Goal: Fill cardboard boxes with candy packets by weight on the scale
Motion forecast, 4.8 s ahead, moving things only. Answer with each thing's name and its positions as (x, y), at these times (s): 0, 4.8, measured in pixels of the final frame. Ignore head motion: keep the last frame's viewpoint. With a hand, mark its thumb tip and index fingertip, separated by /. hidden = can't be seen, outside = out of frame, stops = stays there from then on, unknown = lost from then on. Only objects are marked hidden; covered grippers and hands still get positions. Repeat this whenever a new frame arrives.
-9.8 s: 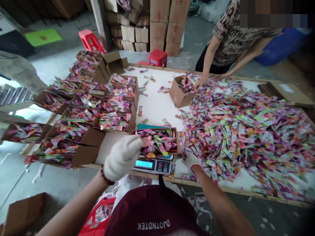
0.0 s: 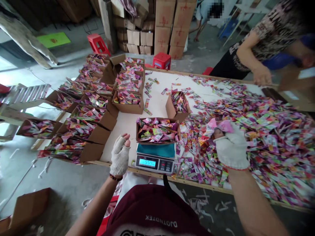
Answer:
left hand: (129, 141)/(129, 136) (113, 134)/(126, 134)
right hand: (214, 129)/(212, 126) (183, 132)/(185, 121)

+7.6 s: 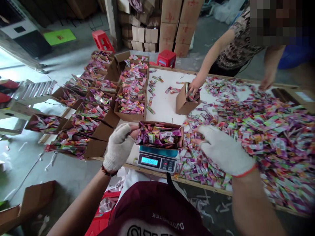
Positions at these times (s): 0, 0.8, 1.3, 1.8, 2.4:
left hand: (138, 132)/(140, 129) (133, 140)/(135, 138) (129, 142)/(131, 139) (134, 140)/(135, 138) (129, 143)/(130, 141)
right hand: (194, 139)/(192, 135) (204, 143)/(203, 142) (156, 133)/(156, 133) (214, 145)/(210, 142) (169, 132)/(166, 131)

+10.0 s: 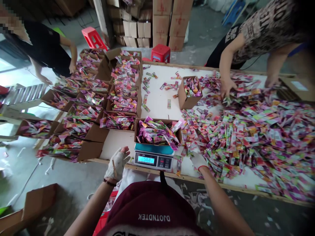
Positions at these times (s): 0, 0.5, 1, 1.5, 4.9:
cardboard box of candy packets: (190, 92) (190, 92) (190, 92) (190, 92) (204, 112)
small bunch of candy packets: hidden hidden (193, 137) (197, 145) hidden
left hand: (125, 149)/(127, 148) (124, 151)/(126, 150) (127, 149)/(129, 148) (128, 149)/(129, 149) (182, 104)/(182, 107)
right hand: (185, 153)/(187, 150) (185, 151)/(187, 146) (191, 141)/(191, 140) (209, 147)/(207, 148) unknown

